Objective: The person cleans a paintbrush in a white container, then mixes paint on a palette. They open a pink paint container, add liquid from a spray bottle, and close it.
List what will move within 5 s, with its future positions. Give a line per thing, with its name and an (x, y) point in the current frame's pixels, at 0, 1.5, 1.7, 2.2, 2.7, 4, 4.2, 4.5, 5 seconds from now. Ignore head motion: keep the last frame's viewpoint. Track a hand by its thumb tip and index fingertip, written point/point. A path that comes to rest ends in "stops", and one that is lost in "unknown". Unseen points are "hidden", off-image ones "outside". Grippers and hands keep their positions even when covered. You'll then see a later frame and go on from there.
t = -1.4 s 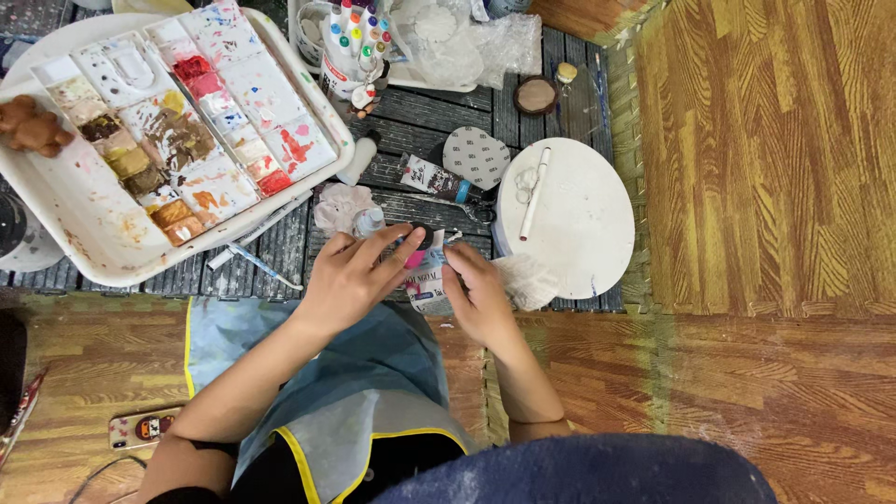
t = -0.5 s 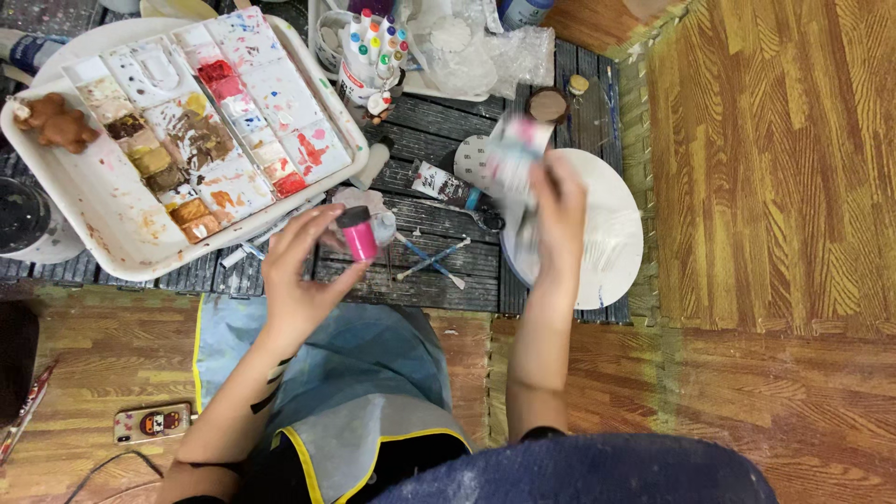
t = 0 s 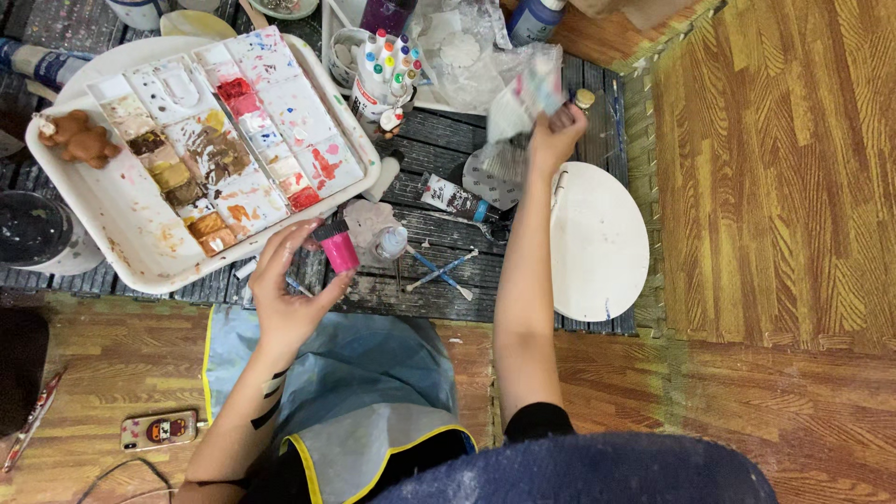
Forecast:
small pink paint jar with black lid: (336, 246) (461, 275) (441, 273) (494, 248) (479, 284) hidden hidden hidden hidden
scrap of newspaper: (525, 98) (497, 156) (497, 156) (497, 156) (497, 156) (522, 221) (518, 208) (514, 214) (490, 262)
left hand: (347, 271)/(315, 224) (321, 265)/(373, 231) (321, 260)/(370, 229) (418, 285)/(432, 255) (453, 171)/(451, 165) (512, 265)/(530, 240) (518, 287)/(544, 235) (512, 307)/(531, 244) (488, 322)/(488, 251)
right hand: (551, 100)/(578, 98) (450, 283)/(484, 263) (438, 265)/(465, 257) (483, 262)/(515, 240) (477, 294)/(498, 272) (518, 248)/(527, 249) (524, 241)/(537, 235) (532, 246)/(544, 239) (493, 244)/(499, 250)

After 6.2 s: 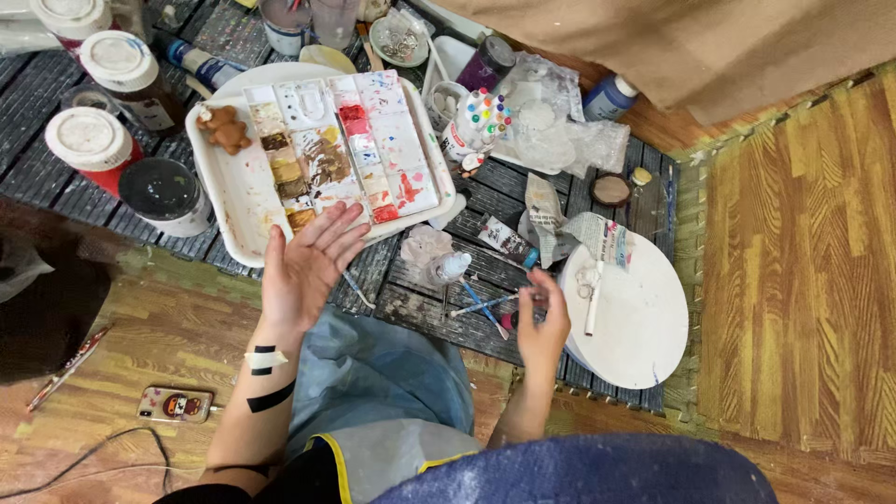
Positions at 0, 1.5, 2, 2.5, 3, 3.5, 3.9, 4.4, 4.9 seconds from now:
small pink paint jar with black lid: (507, 322) (531, 307) (469, 310) (456, 330) (448, 340) (503, 301) (474, 294) (451, 273) (469, 278)
left hand: (271, 226)/(341, 207) (372, 251)/(389, 231) (454, 292)/(444, 238) (441, 305)/(432, 253) (446, 315)/(416, 263) (481, 329)/(480, 273) (476, 327)/(468, 270) (457, 300)/(437, 258) (443, 294)/(443, 264)
right hand: (524, 290)/(538, 270) (518, 315)/(549, 298) (510, 300)/(531, 291) (486, 318)/(516, 301) (455, 342)/(487, 314) (501, 319)/(526, 294) (481, 312)/(492, 279) (462, 305)/(486, 286) (477, 292)/(495, 272)

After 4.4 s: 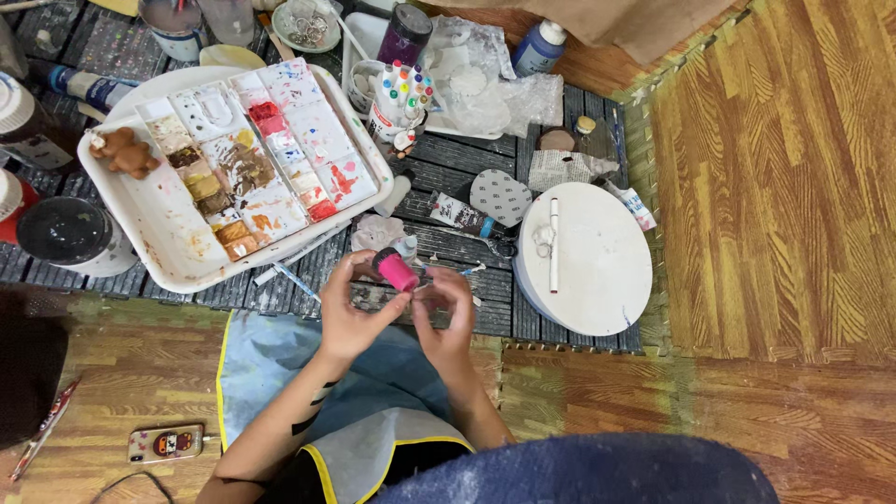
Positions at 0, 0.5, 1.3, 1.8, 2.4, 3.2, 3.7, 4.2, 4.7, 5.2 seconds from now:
small pink paint jar with black lid: (395, 270) (416, 272) (417, 290) (419, 272) (405, 269) (411, 283) (406, 280) (355, 246) (346, 240) (370, 256)
scrap of newspaper: (581, 171) (581, 171) (581, 171) (581, 171) (581, 171) (581, 171) (581, 171) (581, 171) (562, 158) (517, 164)
left hand: (408, 296)/(378, 257) (390, 294)/(385, 262) (261, 304)/(308, 220) (389, 289)/(361, 238) (410, 300)/(386, 251) (381, 288)/(391, 245) (393, 292)/(382, 262) (345, 265)/(331, 238) (337, 263)/(318, 234) (357, 270)/(339, 235)
right hand: (416, 299)/(435, 276) (428, 284)/(442, 260) (426, 297)/(435, 272) (423, 293)/(446, 280) (430, 297)/(456, 272) (424, 297)/(431, 264) (417, 293)/(429, 268) (544, 198)/(552, 182) (545, 150)/(552, 145) (486, 171)/(485, 168)

